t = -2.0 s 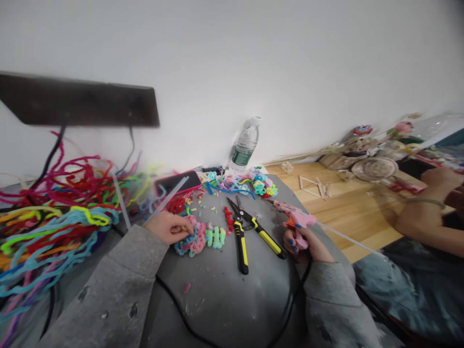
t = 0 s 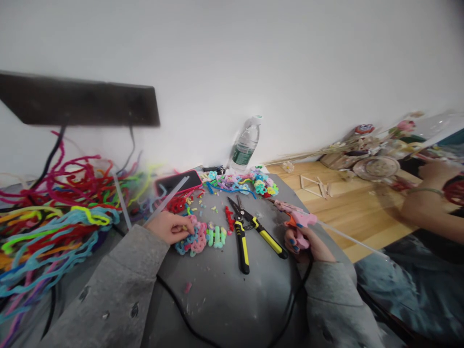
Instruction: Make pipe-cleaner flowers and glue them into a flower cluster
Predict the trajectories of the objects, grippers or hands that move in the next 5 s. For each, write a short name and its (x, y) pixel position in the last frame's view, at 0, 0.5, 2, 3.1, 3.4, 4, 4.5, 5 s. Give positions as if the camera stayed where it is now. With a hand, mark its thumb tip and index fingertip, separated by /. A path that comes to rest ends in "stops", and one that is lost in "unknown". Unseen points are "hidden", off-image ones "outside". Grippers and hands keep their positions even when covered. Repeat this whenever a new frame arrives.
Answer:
left hand: (187, 232)/(191, 234) (186, 233)/(191, 234) (187, 232)/(191, 234) (186, 232)/(191, 234) (186, 232)/(190, 234) (185, 230)/(190, 232) (180, 221)/(182, 221) (185, 222)/(190, 211)

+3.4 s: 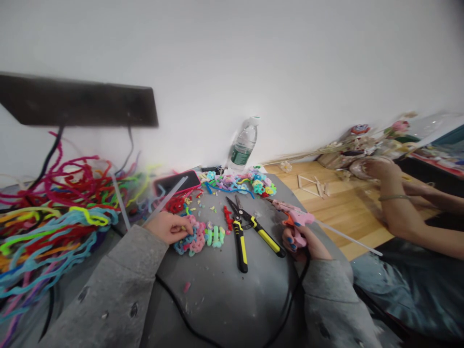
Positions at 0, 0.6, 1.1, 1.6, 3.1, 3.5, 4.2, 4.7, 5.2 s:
pink hot glue gun: (296, 219) (296, 220) (295, 220) (296, 220) (305, 224) (273, 253) (236, 255) stops
left hand: (185, 232)/(189, 234) (184, 230)/(188, 232) (179, 221)/(181, 222) (183, 222)/(189, 211) (184, 222)/(175, 224) (183, 225)/(176, 225) (183, 225)/(172, 227) stops
right hand: (293, 223)/(282, 225) (292, 223)/(282, 224) (292, 223)/(282, 224) (292, 222)/(282, 224) (299, 232)/(283, 236) (275, 276)/(258, 277) (231, 275)/(225, 280) (230, 274)/(227, 282) (231, 274)/(228, 283)

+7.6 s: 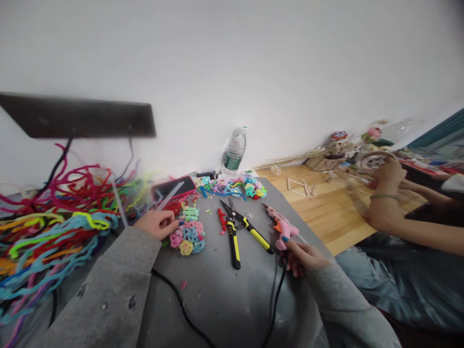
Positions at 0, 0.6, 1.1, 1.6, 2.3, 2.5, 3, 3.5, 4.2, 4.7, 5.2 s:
pipe-cleaner flower cluster with green stem: (188, 233) (187, 234) (187, 234) (187, 222) (188, 192) (188, 191) (181, 188) (185, 196) (186, 201) (188, 200) (190, 201)
left hand: (180, 222)/(169, 228) (174, 212)/(169, 227) (175, 212)/(169, 227) (172, 206)/(171, 217) (184, 209)/(184, 197) (180, 207)/(181, 200) (169, 198)/(171, 195) (168, 199)/(173, 200) (171, 202)/(172, 194) (175, 200)/(174, 196) (177, 202)/(176, 197)
right hand: (279, 237)/(282, 255) (232, 210)/(233, 219) (198, 228)/(200, 228) (200, 219)/(203, 219) (197, 198)/(200, 202) (198, 199)/(200, 202) (199, 209)/(203, 218) (196, 191)/(195, 191) (188, 200)/(186, 193) stops

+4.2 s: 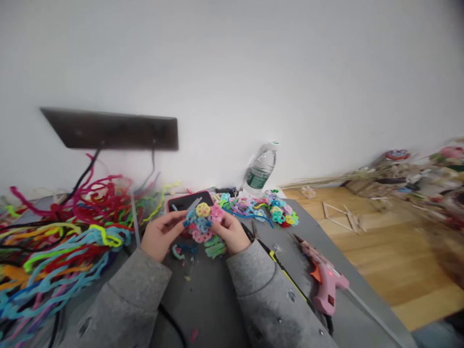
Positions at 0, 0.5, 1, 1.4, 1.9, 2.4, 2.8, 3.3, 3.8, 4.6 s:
pipe-cleaner flower cluster with green stem: (204, 223) (207, 224) (208, 226) (209, 226) (208, 225) (209, 226) (209, 226) (209, 226) (209, 225) (195, 212)
left hand: (188, 223)/(189, 213) (192, 223)/(192, 216) (194, 224)/(193, 217) (194, 226)/(193, 220) (192, 224)/(191, 219) (193, 224)/(192, 219) (195, 226)/(193, 218) (195, 226)/(194, 219) (195, 227)/(192, 218) (183, 212)/(178, 207)
right hand: (207, 223)/(204, 213) (208, 225)/(206, 214) (207, 227)/(207, 215) (206, 227)/(207, 216) (210, 223)/(207, 215) (210, 224)/(206, 215) (210, 223)/(207, 216) (210, 224)/(208, 215) (210, 223)/(208, 214) (194, 208)/(194, 203)

